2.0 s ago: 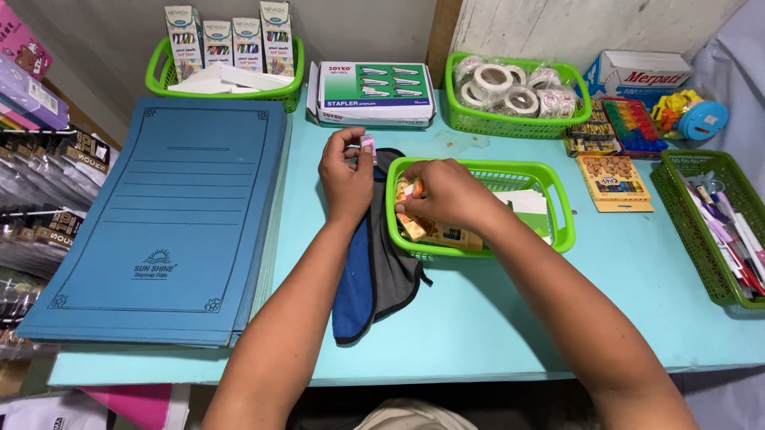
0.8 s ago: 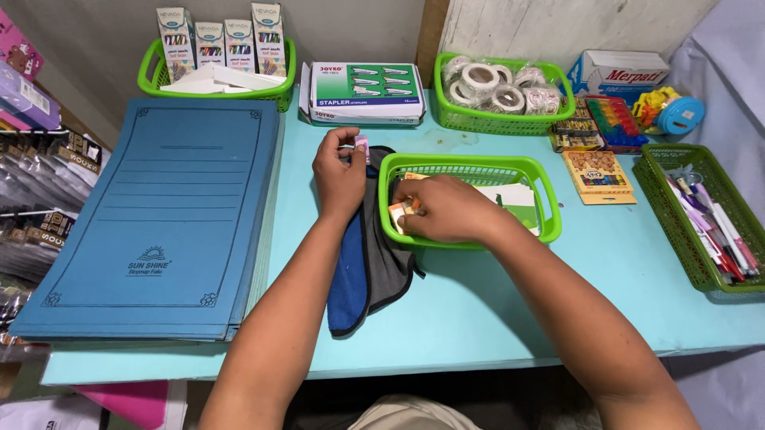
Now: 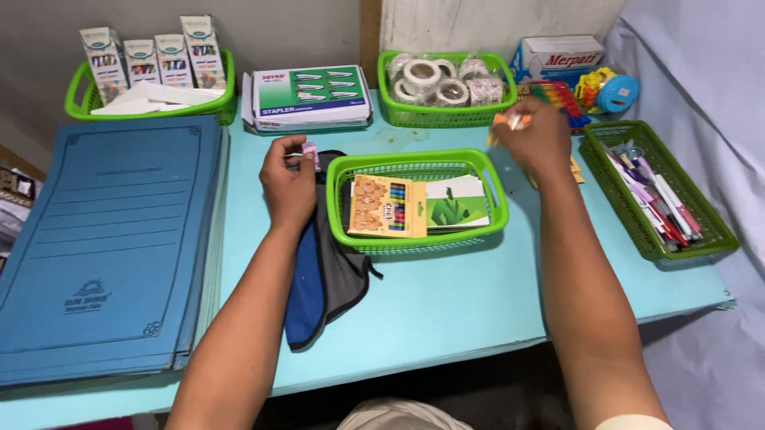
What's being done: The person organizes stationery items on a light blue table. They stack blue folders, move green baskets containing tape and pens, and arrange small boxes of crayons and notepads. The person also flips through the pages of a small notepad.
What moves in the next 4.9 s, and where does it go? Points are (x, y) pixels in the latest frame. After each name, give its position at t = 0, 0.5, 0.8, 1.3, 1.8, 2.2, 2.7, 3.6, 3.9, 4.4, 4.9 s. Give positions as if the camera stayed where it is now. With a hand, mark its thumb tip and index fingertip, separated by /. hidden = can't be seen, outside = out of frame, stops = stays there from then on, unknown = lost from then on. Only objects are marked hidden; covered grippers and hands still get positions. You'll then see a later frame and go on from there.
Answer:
small pink eraser: (311, 154) (314, 155) (314, 158) (314, 159) (314, 159) (316, 158) (320, 152) (332, 142) stops
bunch of small orange erasers: (507, 124) (511, 139) (538, 126) (558, 117) (542, 131) (548, 113) (544, 121) (543, 119) (562, 98) (528, 107) (526, 109)
left hand: (311, 153)/(303, 140) (314, 155)/(308, 143) (311, 158)/(308, 145) (314, 159)/(309, 146) (314, 160)/(309, 148) (315, 160)/(311, 148) (319, 152)/(315, 139) (331, 142)/(328, 129) stops
right hand: (491, 127)/(504, 120) (498, 141)/(510, 138) (537, 132)/(541, 117) (542, 122)/(565, 102) (536, 141)/(540, 126) (534, 120)/(546, 103) (538, 128)/(538, 120) (539, 124)/(534, 121) (556, 99)/(568, 88) (533, 115)/(523, 93) (533, 112)/(525, 93)

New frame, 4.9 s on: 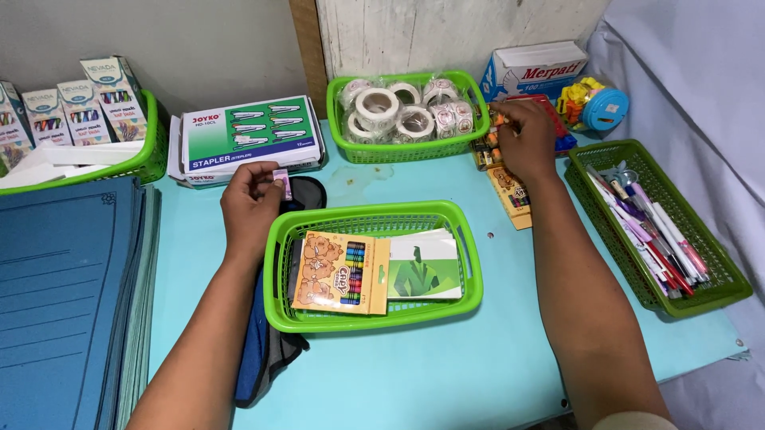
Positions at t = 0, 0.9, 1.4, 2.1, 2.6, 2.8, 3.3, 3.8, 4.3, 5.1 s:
small pink eraser: (282, 182) (280, 182) (283, 180) (282, 180) (280, 178) (281, 178) (298, 146) (493, 114) (496, 111) (488, 114)
bunch of small orange erasers: (497, 127) (496, 125) (534, 124) (509, 136) (504, 143) stops
left hand: (280, 182)/(277, 169) (280, 181)/(276, 168) (281, 181)/(276, 167) (280, 181)/(276, 168) (280, 179)/(275, 165) (280, 179)/(275, 166) (294, 146)/(283, 134) (408, 160)/(394, 128) (232, 176)/(230, 185) (232, 175)/(232, 185)
right hand: (506, 128)/(495, 107) (502, 123)/(501, 109) (527, 132)/(533, 114) (521, 147)/(528, 132) (519, 148)/(523, 139) (521, 147)/(525, 138) (456, 163)/(466, 144) (497, 129)/(517, 100) (503, 117)/(504, 105) (477, 144)/(506, 107)

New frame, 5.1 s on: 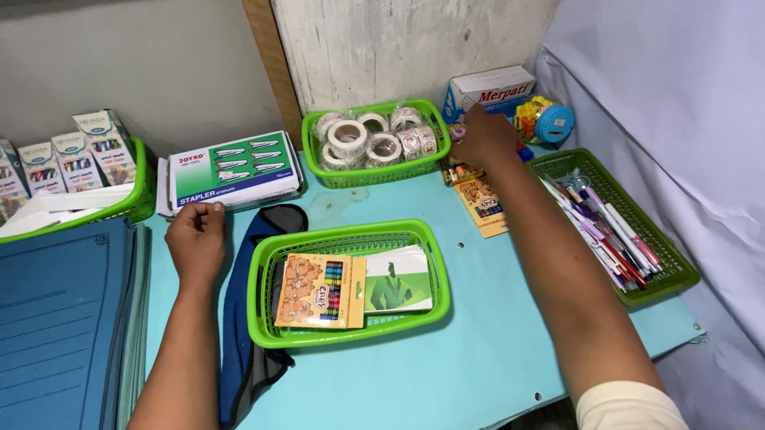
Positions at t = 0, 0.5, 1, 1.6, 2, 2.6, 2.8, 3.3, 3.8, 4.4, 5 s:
right hand: (450, 159)/(472, 123) (474, 128)/(474, 122) (492, 139)/(517, 133) (478, 153)/(471, 134) (479, 144)/(485, 136) (459, 158)/(497, 148) (471, 135)/(502, 146) (456, 159)/(496, 151) (458, 178)/(494, 173) (466, 169)/(494, 168) (479, 152)/(474, 144)

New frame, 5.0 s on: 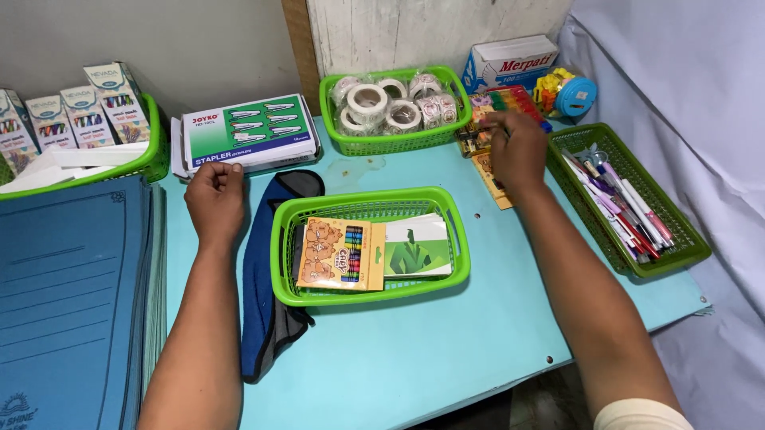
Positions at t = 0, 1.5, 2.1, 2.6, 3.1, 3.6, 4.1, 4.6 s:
bright green plastic basket: (371, 246) (363, 220) (360, 213) stops
yellow cartoon crayon box: (342, 254) (342, 254) (310, 236) (319, 226) (521, 189) (530, 247) (525, 237) (559, 244)
left hand: (239, 166)/(236, 175) (276, 195)/(289, 181) stops
right hand: (496, 126)/(491, 117) (432, 157)/(429, 166) (351, 226)/(343, 178) (347, 212)/(344, 179) (555, 158)/(554, 129) (512, 247)/(528, 217) (512, 228)/(530, 195) (489, 204)/(498, 166)

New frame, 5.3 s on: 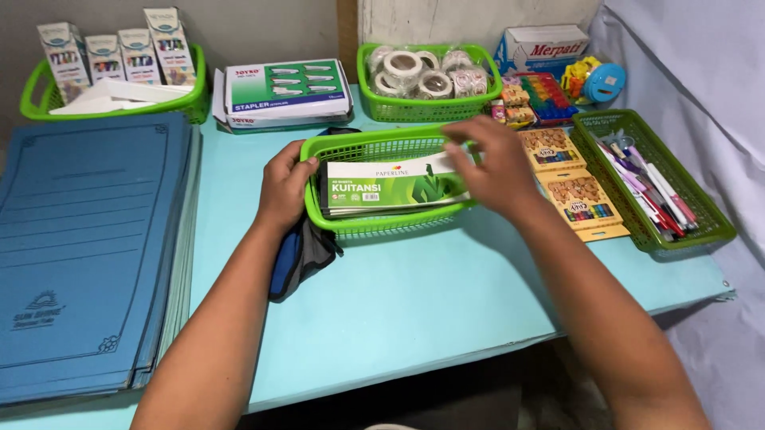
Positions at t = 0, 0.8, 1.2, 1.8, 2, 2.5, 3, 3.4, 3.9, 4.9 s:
bright green plastic basket: (394, 179) (401, 186) (402, 183) (410, 178) (430, 166) (512, 182) (542, 187) (538, 199) stops
stack of green and white receipt pads: (393, 186) (395, 190) (396, 185) (578, 69) (684, 119) (699, 122) (701, 102) (511, 86) (356, 191) (346, 168)
blue and gray cloth: (301, 248) (301, 248) (301, 248) (301, 248) (360, 243) (396, 209) (396, 209) (358, 239) (248, 287) (265, 270)
left hand: (312, 161)/(320, 150) (317, 164)/(324, 156) (318, 164)/(325, 155) (324, 155)/(330, 150) (359, 158)/(348, 150) (466, 242)/(438, 173) (532, 282)/(538, 224) (409, 273)/(399, 215) (297, 263)/(261, 230) (337, 188)/(314, 145)
right hand: (447, 149)/(445, 132) (369, 203)/(397, 177) (375, 204)/(397, 181) (624, 61)/(583, 39) (743, 130)/(714, 96) outside/(757, 99) outside (578, 59)/(508, 40) (329, 198)/(356, 182) (374, 146)/(392, 144)

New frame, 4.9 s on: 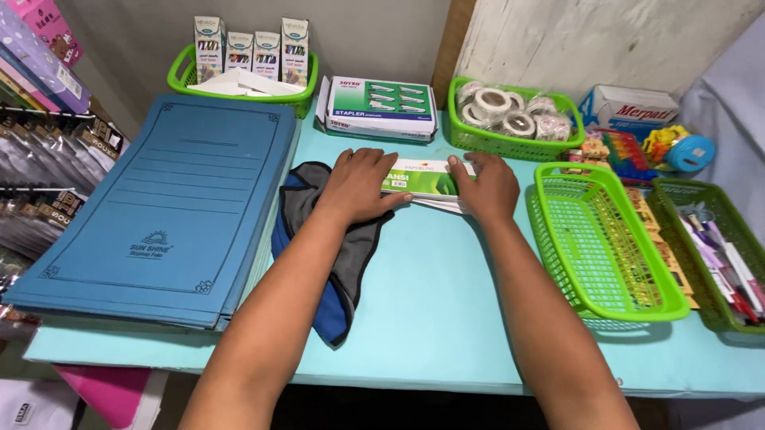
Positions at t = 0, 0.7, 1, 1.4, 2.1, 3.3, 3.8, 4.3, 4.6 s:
left hand: (408, 199)/(394, 155) (407, 198)/(395, 155) (414, 194)/(407, 156) (414, 178)/(407, 158) (340, 133)/(343, 142) (423, 189)/(421, 161) (398, 177)/(409, 163) (426, 197)/(426, 180) (414, 178)/(416, 168)
right hand: (449, 166)/(465, 167) (462, 174)/(485, 162) (454, 177)/(469, 164) (494, 152)/(490, 157) (471, 167)/(483, 174) (498, 141)/(472, 139) (470, 183)/(476, 169) (463, 193)/(462, 190) (453, 175)/(456, 163)

